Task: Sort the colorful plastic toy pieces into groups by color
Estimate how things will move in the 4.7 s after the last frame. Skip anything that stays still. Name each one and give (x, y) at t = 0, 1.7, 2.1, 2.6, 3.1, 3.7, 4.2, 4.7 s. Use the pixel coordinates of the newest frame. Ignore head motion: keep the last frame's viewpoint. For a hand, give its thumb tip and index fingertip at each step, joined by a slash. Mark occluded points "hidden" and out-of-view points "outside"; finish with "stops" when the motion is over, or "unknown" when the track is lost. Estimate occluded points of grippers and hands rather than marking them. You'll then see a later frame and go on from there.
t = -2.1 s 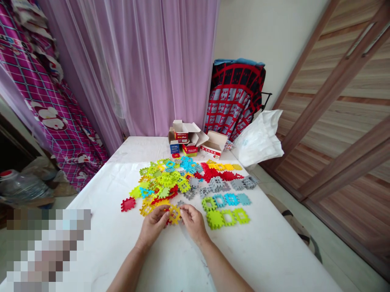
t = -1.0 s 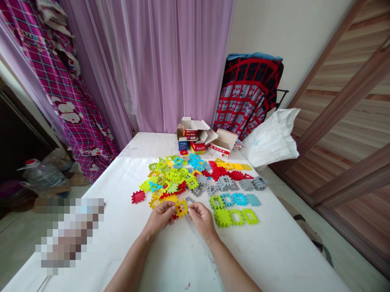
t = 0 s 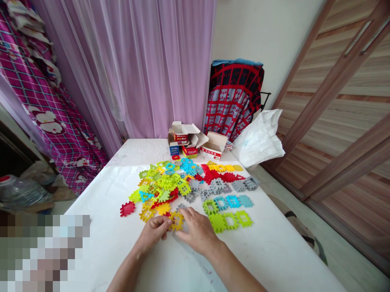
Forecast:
yellow plastic frame tile: (176, 221) (222, 162) stops
yellow plastic cutout tile: (146, 214) (146, 214) (146, 214) (146, 214) (146, 214) (146, 216) (158, 212) (176, 218)
left hand: (173, 220)/(169, 230) (140, 177)/(140, 176) (140, 178)/(140, 178) (142, 177)/(141, 178) (141, 185)/(143, 185) (147, 220)/(148, 221) (150, 212)/(152, 219) (174, 215)/(172, 218)
right hand: (179, 232)/(178, 215) (224, 165)/(220, 159) (224, 164)/(219, 162) (219, 162)/(217, 158) (181, 199)/(176, 201) (171, 235)/(163, 236) (167, 226)/(164, 221) (183, 214)/(178, 213)

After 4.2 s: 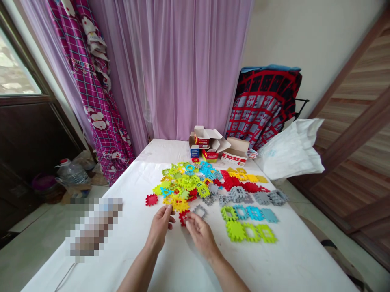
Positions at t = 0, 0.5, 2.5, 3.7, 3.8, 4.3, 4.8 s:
yellow plastic cutout tile: (180, 205) (196, 214) (241, 169) stops
left hand: (173, 203)/(174, 211) (195, 211)/(192, 213) (180, 182)/(178, 179) (170, 201)/(173, 197) (171, 207)/(175, 204) (173, 210)/(176, 207) (171, 211)/(169, 205)
right hand: (187, 220)/(184, 215) (202, 212)/(197, 211) (246, 173)/(239, 162) (195, 211)/(189, 208) (193, 213)/(187, 210) (195, 214)/(190, 212) (196, 214)/(190, 212)

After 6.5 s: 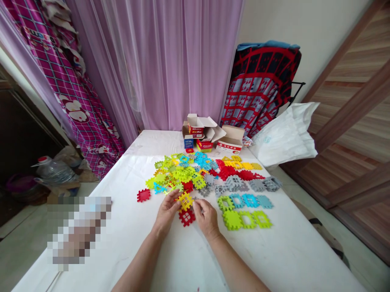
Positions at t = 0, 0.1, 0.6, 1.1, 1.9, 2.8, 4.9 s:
yellow plastic window tile: (185, 201) (186, 201) (190, 199) (191, 198) (190, 198) (190, 200) (237, 155)
left hand: (180, 201)/(179, 190) (180, 201)/(179, 191) (184, 200)/(184, 197) (187, 201)/(183, 196) (186, 202)/(183, 195) (186, 203)/(186, 195) unknown
right hand: (195, 202)/(192, 205) (196, 202)/(193, 205) (200, 199)/(197, 204) (200, 199)/(196, 205) (199, 200)/(196, 197) (198, 208)/(192, 196) (242, 158)/(236, 155)

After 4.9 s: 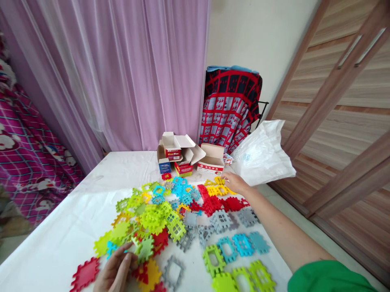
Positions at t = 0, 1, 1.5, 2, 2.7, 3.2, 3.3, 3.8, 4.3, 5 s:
lime green window tile: (177, 230) (177, 230) (175, 228) (163, 280) (155, 291) outside outside outside (223, 287) (263, 272)
right hand: (226, 182)/(220, 180) (175, 266)/(169, 259) (176, 242)/(174, 235) (166, 277)/(166, 257) outside/(163, 272) outside/(161, 274) outside/(161, 274) outside/(159, 290) outside/(217, 262) (280, 290)/(258, 257)

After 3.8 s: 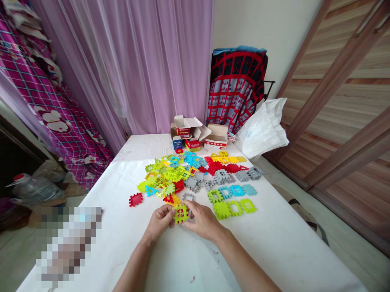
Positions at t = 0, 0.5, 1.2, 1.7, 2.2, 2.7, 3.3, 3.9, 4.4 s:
lime green window tile: (180, 213) (220, 203) (249, 203) stops
left hand: (178, 208)/(175, 216) (176, 208)/(177, 214) (178, 208)/(178, 212) (179, 208)/(178, 212) (178, 208)/(178, 212) (178, 208)/(177, 213) (178, 208)/(176, 213) (172, 194)/(168, 191) (169, 193)/(166, 196)
right hand: (185, 223)/(181, 203) (223, 210)/(217, 193) (259, 211)/(247, 197) (257, 212)/(245, 197) (257, 213)/(242, 197) (256, 213)/(243, 197) (212, 205)/(206, 205) (190, 221)/(184, 223) (189, 219)/(183, 220)

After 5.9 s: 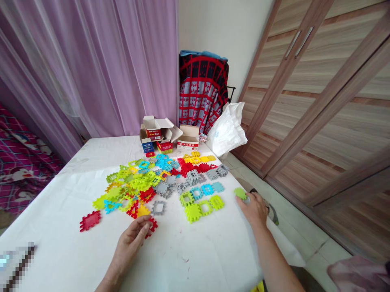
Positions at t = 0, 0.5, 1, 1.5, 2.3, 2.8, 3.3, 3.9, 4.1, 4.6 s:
lime green frame tile: hidden hidden hidden hidden (152, 179) (160, 195) (166, 211) (174, 218) (173, 216) (182, 225)
left hand: (150, 224)/(150, 218) (150, 224)/(149, 218) (149, 224)/(151, 219) (138, 202)/(141, 199) (157, 185)/(154, 185) (157, 195)/(154, 207) (169, 216)/(163, 216) (172, 221)/(170, 227) (177, 224)/(173, 226) (177, 229)/(173, 231)
right hand: (239, 197)/(245, 194) (240, 195)/(246, 193) (243, 194)/(247, 191) (226, 197)/(226, 192) (226, 197)/(226, 191) (225, 199)/(222, 193) (182, 217)/(181, 208) (181, 220)/(180, 207) (181, 224)/(180, 213) (186, 225)/(182, 213)

